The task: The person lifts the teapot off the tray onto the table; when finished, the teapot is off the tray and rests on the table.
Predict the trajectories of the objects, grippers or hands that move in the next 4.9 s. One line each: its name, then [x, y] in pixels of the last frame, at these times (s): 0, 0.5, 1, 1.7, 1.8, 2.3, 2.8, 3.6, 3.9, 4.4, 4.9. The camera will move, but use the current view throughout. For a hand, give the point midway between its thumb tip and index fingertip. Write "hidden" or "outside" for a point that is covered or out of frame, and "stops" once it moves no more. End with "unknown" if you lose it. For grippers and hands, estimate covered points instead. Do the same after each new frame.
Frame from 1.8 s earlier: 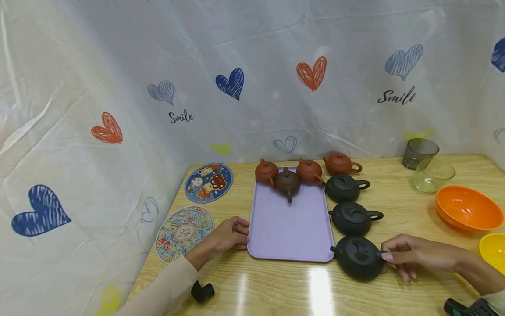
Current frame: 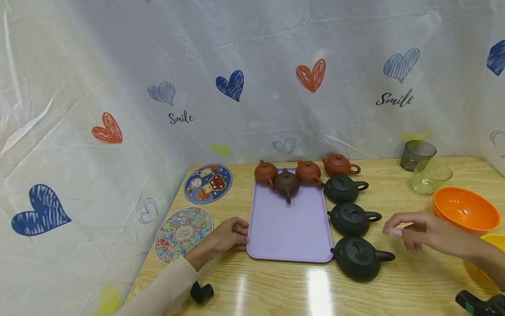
right hand: [388, 231] [343, 196] [295, 182] [287, 196] [287, 197] [287, 200] [292, 201] [297, 197] [296, 195] [296, 192] [300, 191]

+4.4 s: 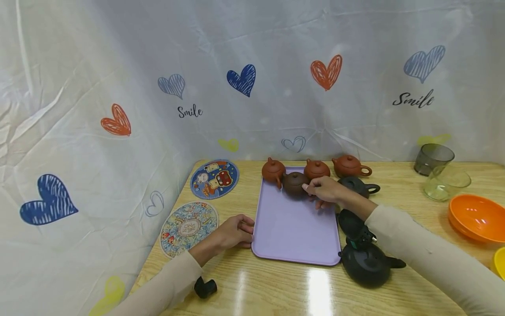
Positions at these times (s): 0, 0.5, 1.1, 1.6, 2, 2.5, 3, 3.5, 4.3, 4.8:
dark brown teapot: [296, 185] [299, 188] [330, 174] [373, 164] [384, 161] [384, 159] [385, 162] [385, 168] [388, 170] [389, 170]
right hand: [304, 192] [309, 191] [347, 176] [392, 168] [400, 165] [395, 163] [395, 166] [395, 173] [396, 180] [398, 178]

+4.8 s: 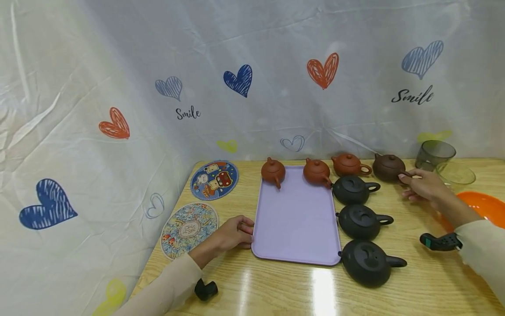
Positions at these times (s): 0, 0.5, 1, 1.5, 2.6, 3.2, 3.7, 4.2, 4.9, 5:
red clay teapot: [273, 171] [273, 171] [273, 171] [273, 171] [273, 171] [271, 171] [273, 172] [277, 175] [309, 170] [314, 172]
right hand: [398, 176] [403, 176] [405, 171] [387, 162] [277, 175] [272, 186] [276, 180] [284, 178] [324, 173] [331, 174]

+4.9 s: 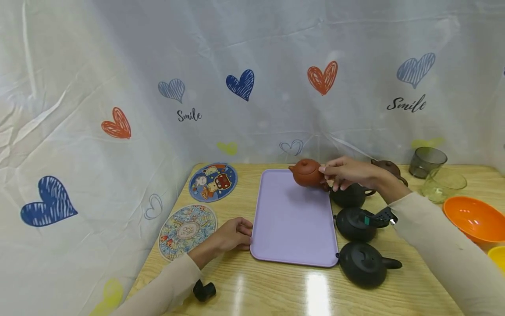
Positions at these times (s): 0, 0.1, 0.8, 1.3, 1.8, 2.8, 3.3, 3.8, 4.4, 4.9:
red clay teapot: [308, 173] [313, 175] [364, 185] [391, 196] [395, 196] [395, 200] [399, 199] [404, 198] stops
right hand: [323, 175] [330, 177] [386, 190] [411, 200] [410, 200] [409, 201] [410, 203] [412, 199] [414, 191] [382, 183]

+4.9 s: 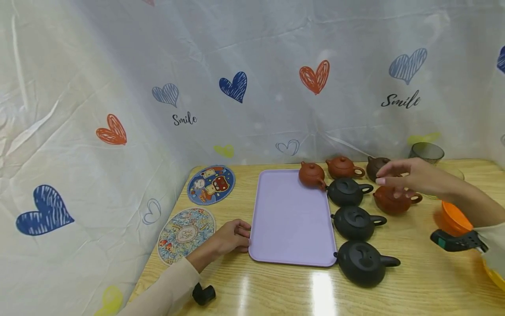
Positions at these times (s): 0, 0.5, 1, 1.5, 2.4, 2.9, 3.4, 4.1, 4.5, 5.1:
red clay teapot: [312, 175] [312, 175] [312, 175] [311, 175] [304, 176] [296, 177] [296, 176] [291, 179] [290, 179] [297, 184]
right hand: [378, 180] [325, 178] [319, 180] [319, 183] [317, 182] [309, 184] [306, 186] [300, 178] [301, 179] [310, 182]

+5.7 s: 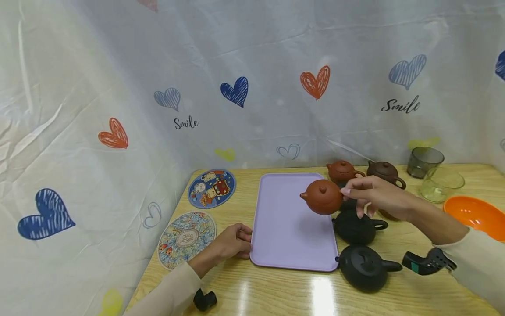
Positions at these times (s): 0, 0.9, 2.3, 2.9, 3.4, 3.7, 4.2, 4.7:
red clay teapot: [324, 197] [386, 217] [418, 234] [411, 236] stops
left hand: [251, 241] [251, 242] [251, 241] [251, 242] [251, 242] [251, 242] [252, 242] [246, 232]
right hand: [344, 196] [408, 224] [441, 241] [434, 245] [431, 246] [428, 247] [431, 250] [457, 237]

